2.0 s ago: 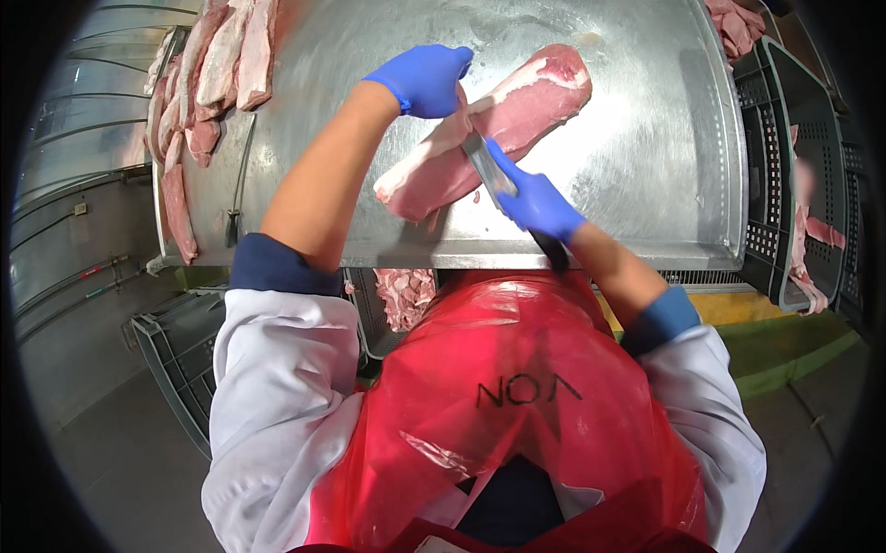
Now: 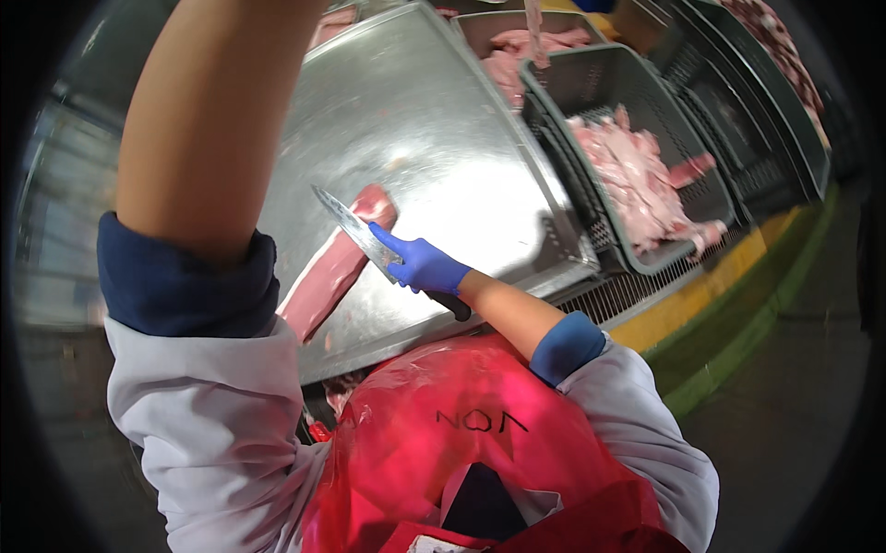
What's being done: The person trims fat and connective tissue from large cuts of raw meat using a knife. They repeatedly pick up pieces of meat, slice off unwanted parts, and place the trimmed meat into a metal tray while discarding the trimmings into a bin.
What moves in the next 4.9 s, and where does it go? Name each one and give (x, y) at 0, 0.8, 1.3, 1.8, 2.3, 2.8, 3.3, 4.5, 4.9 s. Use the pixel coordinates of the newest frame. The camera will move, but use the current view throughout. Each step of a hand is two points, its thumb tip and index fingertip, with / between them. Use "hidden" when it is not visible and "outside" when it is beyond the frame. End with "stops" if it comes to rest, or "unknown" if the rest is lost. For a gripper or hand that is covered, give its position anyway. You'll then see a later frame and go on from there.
large black-handled knife: (385, 254) (458, 211) (389, 174) (417, 223) (460, 230) (379, 212) (398, 224) (436, 296) (385, 219)
raw pork loin: (336, 263) (347, 254) (370, 269) (367, 264) (372, 268) (384, 269) (379, 269) (364, 275) (364, 275)
strip of fatty trimming: hidden hidden hidden hidden hidden hidden (374, 235) (345, 267) (344, 275)
left hand: outside (357, 285)/(336, 277) (377, 326)/(348, 302) (373, 315)/(352, 294) (373, 255)/(357, 253) (372, 220)/(371, 224) (365, 228)/(367, 234) (308, 246)/(306, 245) (339, 264)/(338, 254)
right hand: (394, 268)/(373, 227) (463, 233)/(462, 188) (402, 183)/(382, 156) (422, 230)/(400, 199) (473, 253)/(452, 206) (385, 215)/(374, 190) (413, 228)/(385, 212) (438, 294)/(406, 264) (386, 227)/(369, 196)

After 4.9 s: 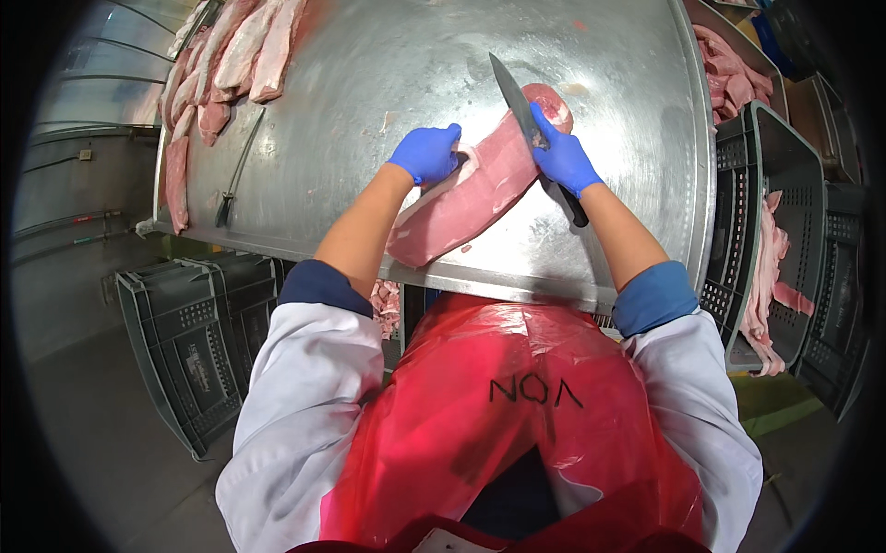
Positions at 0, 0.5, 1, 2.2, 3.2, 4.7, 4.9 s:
large black-handled knife: (536, 138) (499, 209) (468, 260) (473, 114) (457, 201) (602, 148) (610, 147)
raw pork loin: (480, 184) (480, 184) (480, 184) (454, 148) (463, 144) (470, 130) (492, 142)
strip of fatty trimming: (455, 171) (459, 176) (378, 187) hidden hidden hidden hidden
left hand: (457, 157)/(459, 144) (475, 139)/(480, 128) (371, 123)/(375, 105) (425, 230)/(392, 189) (416, 223)/(414, 224) (475, 166)/(439, 145) (504, 186)/(472, 163)
right hand: (532, 146)/(531, 103) (492, 200)/(488, 158) (471, 260)/(452, 212) (473, 130)/(460, 87) (464, 217)/(457, 169) (597, 173)/(605, 143) (600, 165)/(608, 135)

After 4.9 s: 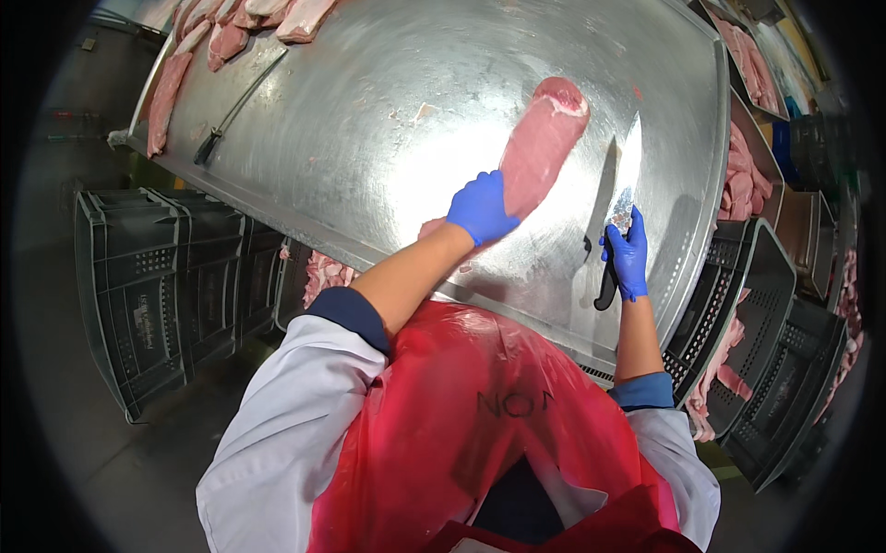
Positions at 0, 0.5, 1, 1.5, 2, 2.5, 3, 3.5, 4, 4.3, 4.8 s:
large black-handled knife: (622, 212) (586, 178) (573, 125) (576, 176) (568, 187) (549, 172) (539, 196) (524, 295) (517, 223) (501, 177) (541, 264)
raw pork loin: (519, 173) (525, 199) (522, 195) (519, 190) (517, 189) (506, 193) stops
thin pink meat strip: hidden hidden hidden hidden hidden (542, 132) (532, 153) (494, 174) (271, 259) (268, 283) hidden
left hand: (517, 219)/(490, 185) (545, 125)/(536, 130) (542, 127)/(532, 133) (539, 125)/(532, 136) (533, 130)/(528, 136) (539, 127)/(531, 132) (556, 121)/(548, 132) (544, 109)/(542, 122) (192, 273)/(198, 258) (260, 282)/(255, 280) (452, 182)/(423, 155)
right hand: (608, 226)/(623, 200) (573, 185)/(591, 167) (568, 141)/(590, 104) (577, 187)/(572, 142) (569, 194)/(564, 148) (551, 188)/(554, 147) (540, 213)/(544, 169) (533, 319)/(532, 262) (519, 239)/(525, 189) (502, 194)/(501, 144) (552, 286)/(545, 241)

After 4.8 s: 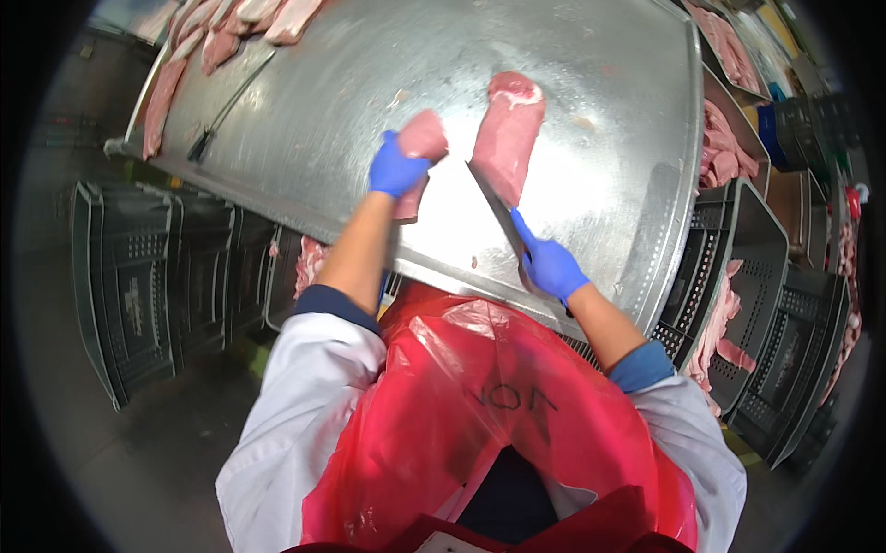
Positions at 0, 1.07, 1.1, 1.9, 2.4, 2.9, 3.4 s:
large black-handled knife: (518, 235) (528, 138) (525, 135) (531, 232) (587, 236) (487, 192) (508, 266)
small meat scrap: hidden hidden hidden hidden hidden (458, 169) (433, 188)
left hand: (426, 161)/(399, 139) (472, 183)/(452, 160) (470, 189)/(452, 165) (382, 170)/(371, 159) (490, 163)/(465, 154) (459, 157)/(455, 162) (416, 175)/(412, 182)
right hand: (530, 258)/(520, 212) (534, 160)/(535, 120) (535, 157)/(532, 117) (533, 241)/(528, 194) (587, 271)/(593, 218) (492, 205)/(493, 161) (528, 286)/(512, 238)

